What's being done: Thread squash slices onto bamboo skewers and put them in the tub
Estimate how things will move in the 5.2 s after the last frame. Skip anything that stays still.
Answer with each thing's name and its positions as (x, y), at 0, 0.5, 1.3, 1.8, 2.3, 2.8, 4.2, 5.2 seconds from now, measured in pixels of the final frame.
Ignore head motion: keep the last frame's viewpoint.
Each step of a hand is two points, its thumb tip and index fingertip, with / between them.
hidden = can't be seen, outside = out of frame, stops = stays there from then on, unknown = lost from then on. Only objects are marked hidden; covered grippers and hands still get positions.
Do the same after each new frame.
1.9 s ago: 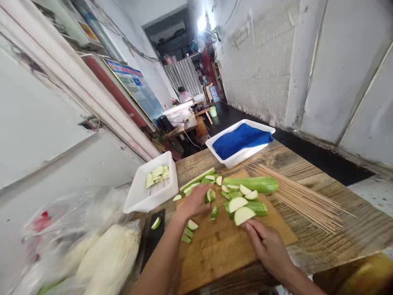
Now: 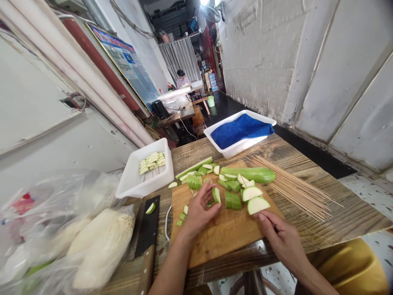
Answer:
bamboo skewer with squash slices: (254, 197) (222, 229) (220, 229) (220, 229) (219, 227) (219, 227) (216, 223) (214, 215)
half-moon squash slice: (216, 195) (201, 200) (200, 200) (200, 200) (201, 201) (199, 201) (203, 203) (206, 204)
left hand: (217, 204)/(214, 181) (198, 197)/(203, 192) unknown
right hand: (260, 218)/(255, 215) (233, 253)/(229, 256) (231, 251)/(229, 256) (231, 252)/(229, 256) (230, 248)/(229, 257) (228, 246)/(229, 258) (224, 242)/(222, 245) (221, 235)/(220, 243)

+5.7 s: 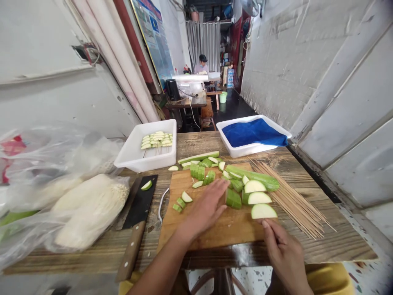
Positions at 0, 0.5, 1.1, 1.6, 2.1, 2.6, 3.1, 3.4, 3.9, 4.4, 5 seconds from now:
bamboo skewer with squash slices: (260, 200) (258, 206) (260, 204) (257, 206) (257, 206) (256, 205) (255, 208) (238, 214) (223, 221) (222, 216) (225, 214)
half-moon squash slice: (254, 187) (253, 193) (254, 191) (252, 192) (251, 193) (250, 192) (250, 195) (232, 201) (215, 208) (215, 204) (218, 202)
small squash slice: (187, 197) (187, 197) (187, 197) (187, 197) (187, 197) (187, 197) (187, 197) (186, 196) (197, 187) (200, 188) (199, 184)
left hand: (226, 204)/(226, 183) (230, 207)/(234, 190) (209, 182)/(213, 173) (213, 182)/(221, 172) unknown
right hand: (264, 227)/(259, 222) (266, 234)/(259, 228) (266, 232)/(260, 227) (264, 234)/(258, 228) (265, 232)/(257, 228) (263, 233)/(256, 229) (263, 235)/(255, 230) (248, 241)/(240, 238) (234, 248)/(226, 247) (231, 241)/(224, 240) (235, 240)/(229, 237)

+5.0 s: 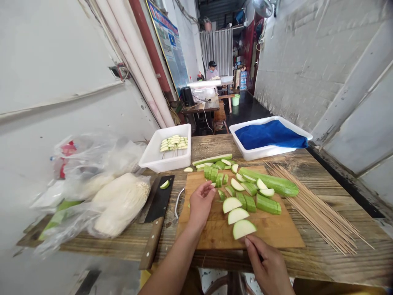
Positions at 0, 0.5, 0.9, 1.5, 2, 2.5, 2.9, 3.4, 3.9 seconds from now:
bamboo skewer with squash slices: (239, 216) (258, 216) (241, 221) (237, 222) (236, 223) (237, 222) stops
half-moon squash slice: (232, 204) (252, 201) (234, 208) (229, 208) stops
small squash slice: (212, 185) (217, 186) (222, 187) (219, 190) (220, 192) (223, 191) (224, 192) (226, 194) (227, 195)
left hand: (216, 190)/(214, 183) (232, 192)/(235, 191) (220, 185)/(220, 186) (218, 188)/(219, 187) (219, 189)/(220, 188) (221, 189)/(221, 187) (221, 190)/(222, 189) (224, 192)/(223, 192) (226, 193)/(226, 193)
right hand: (249, 243)/(243, 240) (267, 246)/(261, 240) (253, 252)/(245, 247) (248, 250)/(241, 247) (248, 252)/(239, 250) (249, 250)/(240, 248) (246, 249)/(239, 249) (247, 247)/(239, 250) (246, 247)/(239, 247)

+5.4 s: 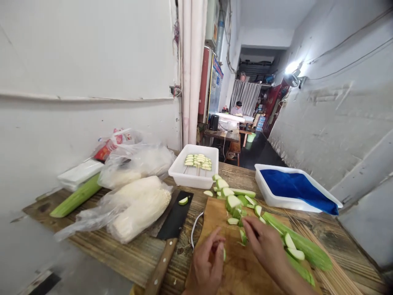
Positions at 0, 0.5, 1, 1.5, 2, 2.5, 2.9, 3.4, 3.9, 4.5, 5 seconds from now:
bamboo skewer with squash slices: (231, 197) (199, 158) (204, 159) stops
half-moon squash slice: (222, 184) (196, 154) hidden hidden hidden hidden hidden hidden hidden hidden hidden
bamboo skewer: hidden hidden hidden hidden hidden (392, 286) outside outside outside hidden hidden
right hand: (245, 221)/(240, 222) (201, 163)/(204, 161) (213, 164)/(214, 161) (363, 292)/outside outside outside outside outside outside outside outside

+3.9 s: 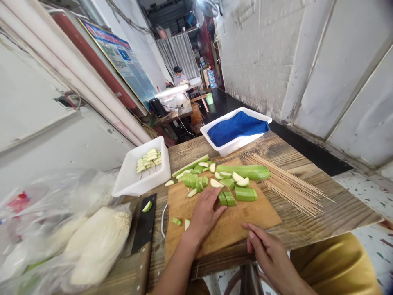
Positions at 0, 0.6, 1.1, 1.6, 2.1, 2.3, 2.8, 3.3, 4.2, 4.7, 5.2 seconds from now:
bamboo skewer: (245, 220) hidden hidden hidden hidden (219, 225) (223, 228) (223, 228) (220, 224) stops
half-moon squash slice: (222, 198) (222, 200) (224, 200) (225, 202) (208, 199) (207, 200) (203, 200) (203, 200) (210, 201) (213, 202) (213, 202)
left hand: (224, 206)/(222, 187) (223, 208)/(225, 189) (223, 209)/(226, 192) (221, 211)/(227, 195) (202, 198)/(207, 189) (200, 197)/(206, 192) (196, 198)/(200, 194) (197, 198)/(201, 194) (204, 195)/(207, 196) (207, 195)/(211, 196) (208, 196)/(211, 197)
right hand: (251, 235)/(242, 226) (247, 237)/(238, 229) (247, 236)/(238, 228) (246, 236)/(239, 230) (239, 238)/(231, 226) (234, 247)/(226, 238) (236, 252)/(228, 238) (236, 253)/(228, 239) (223, 232)/(217, 228) (220, 230)/(214, 227) (219, 228)/(213, 227)

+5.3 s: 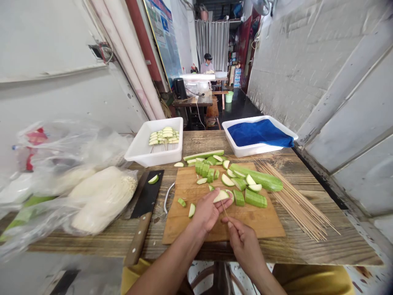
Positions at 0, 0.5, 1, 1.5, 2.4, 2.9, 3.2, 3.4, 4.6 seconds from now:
bamboo skewer: (227, 216) (227, 217) (225, 214) (224, 215) (254, 213) (249, 217) (243, 220) (245, 222) (230, 221)
half-moon squash slice: (221, 196) (220, 196) (221, 197) (216, 193) (251, 203) (247, 209) (241, 210) (244, 216) (236, 235)
half-moon squash slice: (230, 197) (230, 197) (230, 197) (230, 197) (230, 197) (230, 197) (230, 197) (230, 197) (218, 191)
left hand: (220, 189)/(222, 191) (220, 189)/(222, 191) (220, 190)/(224, 192) (215, 187)/(218, 189) (236, 205)/(237, 191) (241, 195)/(246, 195) (240, 199)/(245, 201) (243, 204)/(250, 206) (215, 188)/(221, 187)
right hand: (228, 222)/(219, 219) (227, 221)/(219, 218) (226, 217)/(217, 215) (229, 225)/(221, 226) (257, 222)/(248, 220) (253, 229)/(244, 227) (244, 227)/(236, 232) (245, 226)/(239, 236) (240, 247)/(232, 253)

